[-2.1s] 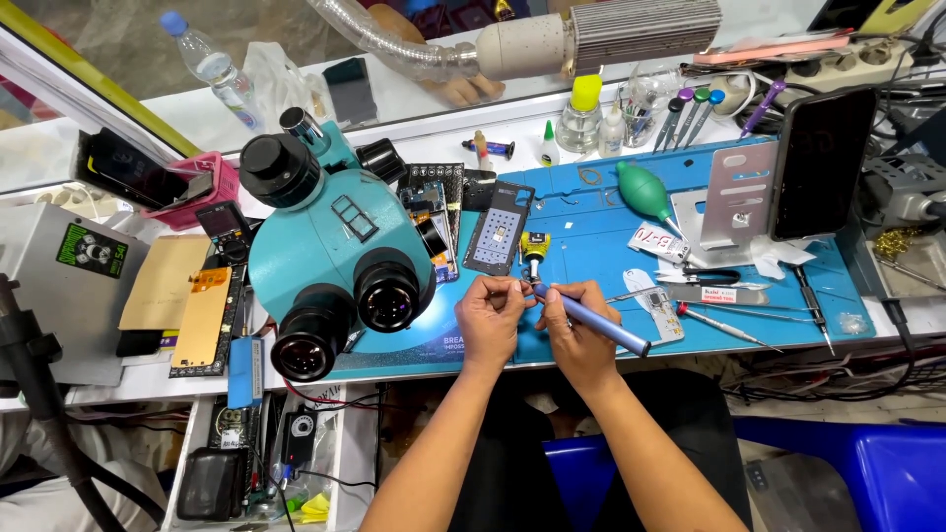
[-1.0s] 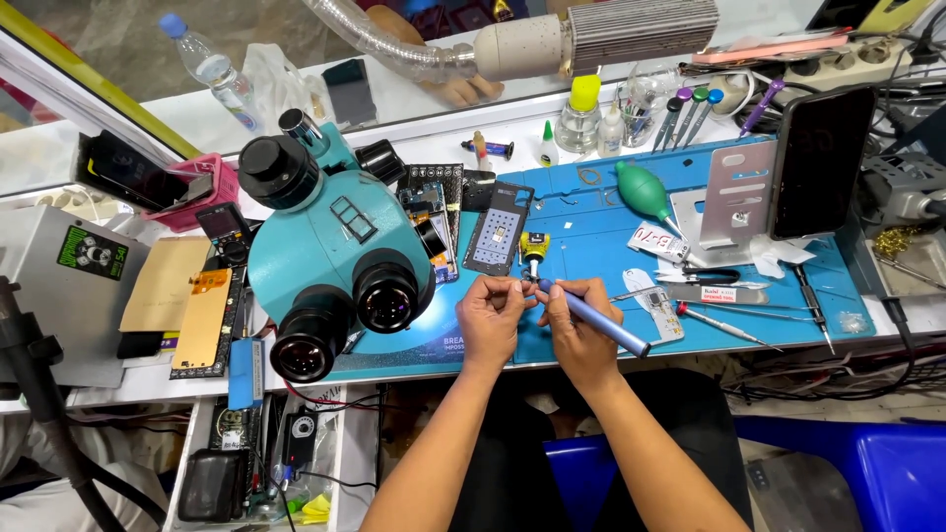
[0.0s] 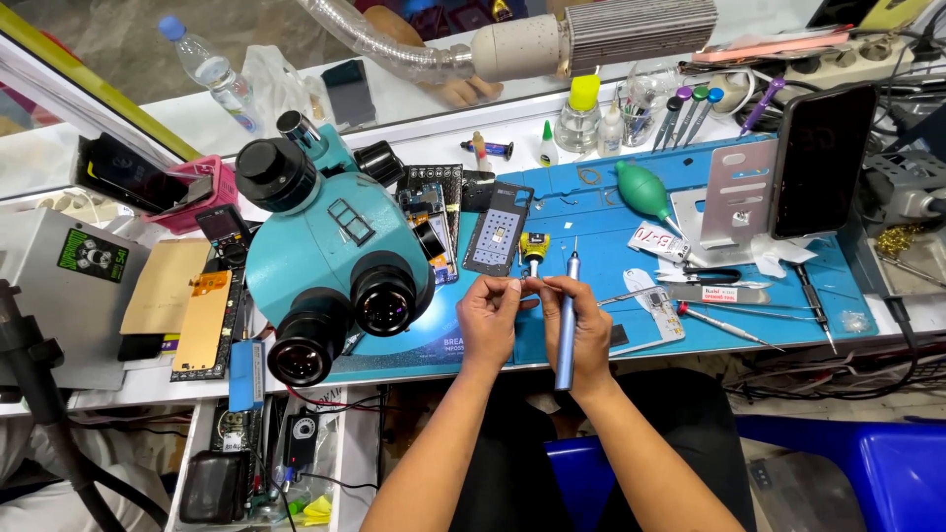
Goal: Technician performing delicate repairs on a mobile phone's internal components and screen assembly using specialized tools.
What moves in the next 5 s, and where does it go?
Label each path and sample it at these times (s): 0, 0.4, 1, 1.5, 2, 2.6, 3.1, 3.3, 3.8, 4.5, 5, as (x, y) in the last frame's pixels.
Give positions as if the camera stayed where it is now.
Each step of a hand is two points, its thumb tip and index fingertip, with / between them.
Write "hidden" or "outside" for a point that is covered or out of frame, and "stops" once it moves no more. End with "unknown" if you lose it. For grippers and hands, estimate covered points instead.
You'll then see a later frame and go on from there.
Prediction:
blue rotary grinding pen: (568, 322) (575, 313) (584, 310) (595, 329) (591, 326) (661, 361) (811, 388) (865, 395) (850, 370) (835, 295) (830, 279)
teal stereo microscope: (333, 247) (333, 247) (333, 247) (333, 247) (333, 247) (333, 247) (333, 247) (333, 247) (333, 247) (227, 277) (180, 272)
left hand: (518, 282)/(520, 289) (530, 284)/(535, 288) (533, 285)/(533, 285) (518, 281)/(518, 285) (519, 283)/(518, 286) (529, 287)/(529, 291) (586, 286)/(579, 289) (575, 286)/(574, 281) (522, 284)/(487, 225) (396, 305)/(319, 276) (557, 350)/(557, 303)
right hand: (545, 286)/(542, 280) (538, 289)/(555, 282) (551, 282)/(564, 269) (563, 295)/(546, 287) (556, 293)/(539, 289) (611, 383)/(647, 309) (822, 388)/(835, 356) (873, 392)/(848, 363) (828, 420)/(852, 343) (833, 340)/(831, 288) (837, 312)/(834, 279)

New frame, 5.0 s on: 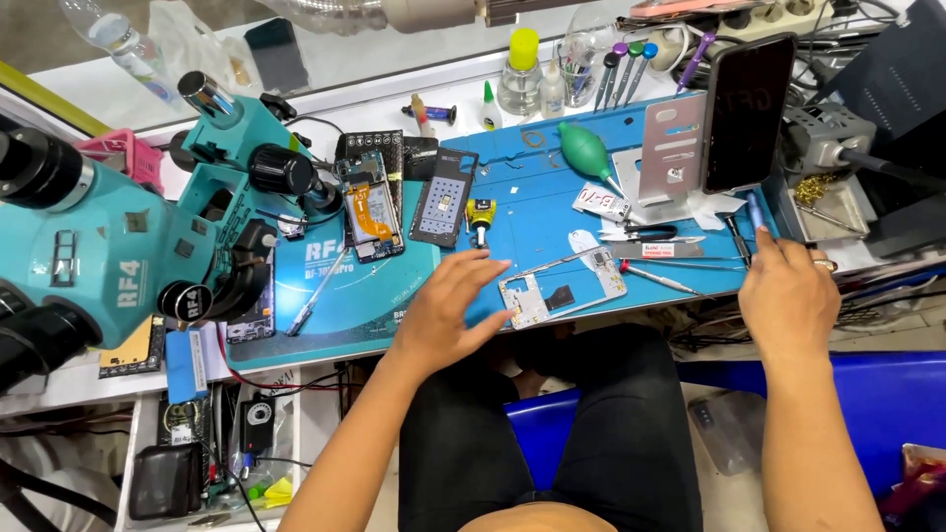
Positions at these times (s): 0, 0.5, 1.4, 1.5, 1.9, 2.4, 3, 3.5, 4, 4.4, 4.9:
left hand: (506, 312)/(503, 265) (533, 336)/(527, 246) (522, 324)/(523, 243) (522, 324)/(523, 243) (524, 324)/(524, 243) (522, 322)/(521, 241) (528, 317)/(518, 232) (512, 258)/(519, 259) (499, 250)/(509, 258) (499, 246)/(510, 253) (500, 245)/(510, 250)
right hand: (766, 260)/(763, 230) (692, 269)/(684, 254) (637, 308)/(634, 312) (623, 304)/(620, 304) (555, 283)/(552, 285) (551, 282)/(541, 273) (559, 273)/(554, 268) (537, 256)/(539, 256) (520, 254)/(528, 251) (513, 245)/(535, 237) (513, 249)/(538, 235)

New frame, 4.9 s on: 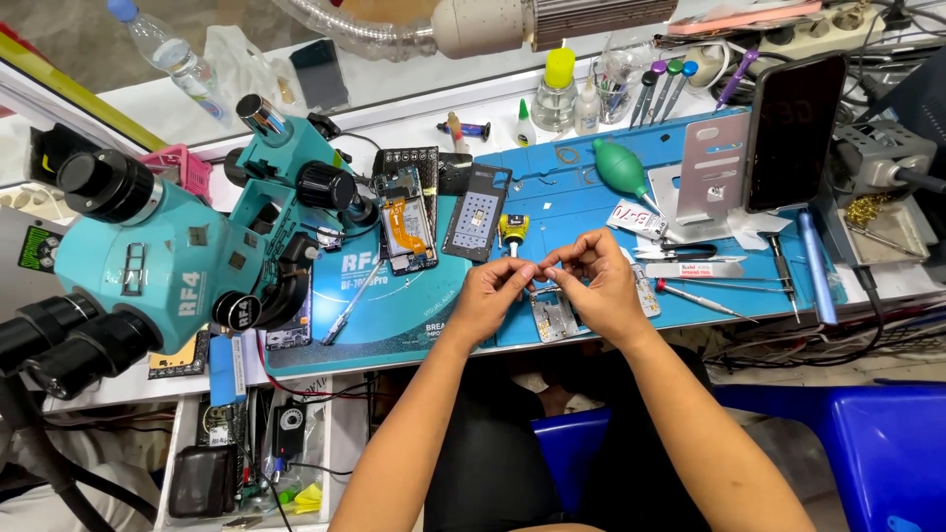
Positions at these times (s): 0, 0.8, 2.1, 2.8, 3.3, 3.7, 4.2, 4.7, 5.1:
black-handled flush cutters: (676, 251) (676, 251) (685, 260) (635, 335) (637, 335) (631, 330) (614, 347) stops
tiny phone component: (540, 269) (534, 277) (531, 267) (610, 299) (612, 300) (615, 302) (600, 318) stops
left hand: (532, 266)/(542, 271) (531, 268)/(536, 275) (527, 267)/(535, 271) (604, 298)/(614, 298) (608, 301)/(619, 301) (607, 300)/(619, 295) (593, 317)/(606, 318) stops
right hand: (545, 270)/(571, 256) (572, 280)/(572, 270) (674, 273)/(683, 266) (619, 338)/(622, 306) (622, 336)/(619, 307) (630, 341)/(616, 315) (618, 361)/(602, 329) stops

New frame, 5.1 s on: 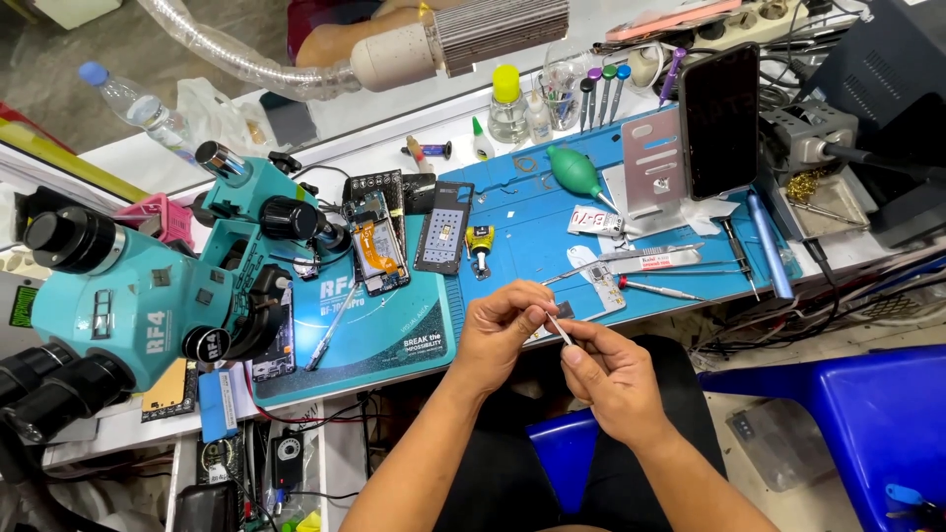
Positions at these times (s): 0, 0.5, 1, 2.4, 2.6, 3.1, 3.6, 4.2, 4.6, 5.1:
black-handled flush cutters: (568, 340) (568, 338) (567, 338) (567, 339) (567, 339) (568, 338) (568, 338) (574, 334) (572, 318) (567, 315)
tiny phone component: (548, 313) (547, 312) (548, 312) (549, 312) (549, 312) (550, 312) (550, 311) (560, 306) (559, 296) (542, 285)
left hand: (542, 311)/(552, 314) (542, 309)/(549, 312) (542, 309)/(551, 310) (544, 309)/(554, 312) (545, 309)/(554, 312) (545, 309)/(553, 311) (545, 309)/(554, 311) (556, 305)/(560, 307) (560, 293)/(563, 298) (539, 283)/(552, 281)
right hand: (571, 352)/(553, 323) (570, 350)/(551, 322) (569, 350)/(551, 321) (568, 350)/(553, 323) (569, 351)/(553, 321) (570, 350)/(552, 322) (569, 350)/(554, 323) (571, 344)/(558, 316) (570, 332)/(557, 313) (553, 318)/(553, 297)

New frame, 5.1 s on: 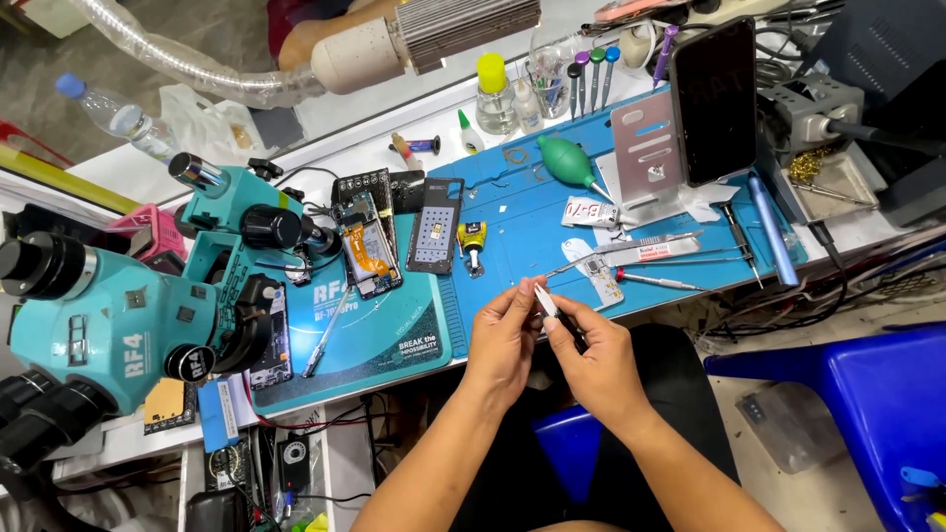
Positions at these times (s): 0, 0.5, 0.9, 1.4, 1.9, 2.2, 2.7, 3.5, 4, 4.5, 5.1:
black-handled flush cutters: (559, 315) (580, 308) (618, 303) (621, 303) (522, 222) (519, 213) (527, 217) stops
small white glue bottle with green cap: (469, 134) (469, 134) (469, 134) (469, 134) (469, 134) (469, 134) (467, 137) (488, 319) (483, 255) (429, 193) (426, 196)
left hand: (530, 281)/(545, 277) (518, 261)/(522, 257) (508, 272)/(511, 268) (503, 275)/(502, 274) (467, 298)/(468, 294) (463, 302)/(465, 299) (466, 303)/(453, 313) (470, 267)/(508, 263) (385, 289)/(420, 294) (412, 285)/(429, 305) (409, 284)/(428, 306)
right hand: (545, 317)/(545, 294) (571, 314)/(572, 290) (607, 304)/(611, 280) (612, 304)/(616, 280) (530, 229)/(528, 214) (524, 204)/(524, 192) (475, 139)/(485, 118) (489, 292)/(487, 311) (486, 263)/(477, 240) (441, 198)/(435, 185) (440, 198)/(434, 190)

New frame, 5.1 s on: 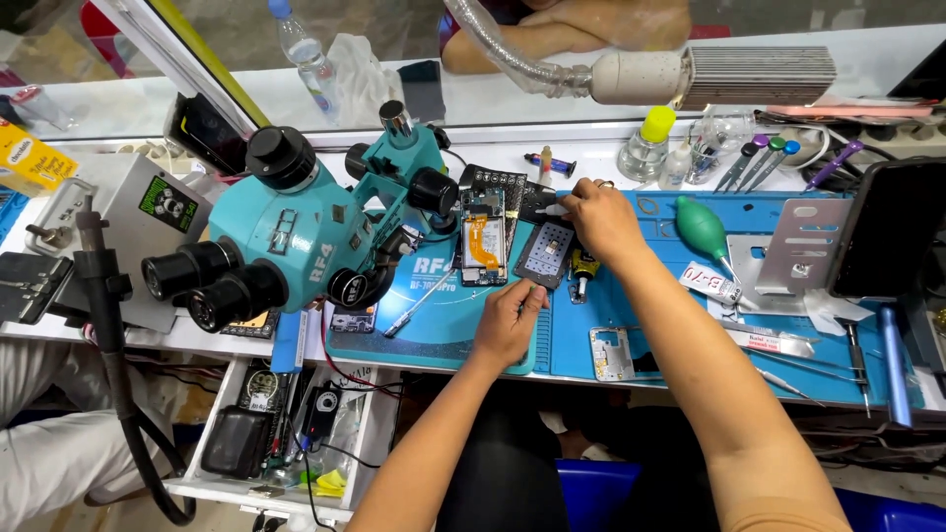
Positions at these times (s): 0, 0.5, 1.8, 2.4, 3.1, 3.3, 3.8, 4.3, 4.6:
small white glue bottle with green cap: (562, 208) (560, 208) (619, 341) (627, 350) (652, 418) (658, 408) (627, 215) (621, 152) (622, 153)
left hand: (538, 282)/(543, 309) (538, 280)/(541, 307) (583, 286)/(618, 307) (624, 329)/(646, 328) (655, 383)/(641, 423) (658, 378)/(630, 409) (550, 308)/(537, 314) (560, 315)/(537, 321) (559, 315)/(538, 319)
right hand: (568, 214)/(565, 205) (566, 214)/(562, 205) (607, 344)/(606, 329) (630, 342)/(615, 338) (667, 404)/(696, 415) (668, 392)/(680, 405) (628, 207)/(630, 200) (612, 161)/(606, 148) (609, 182)/(605, 158)

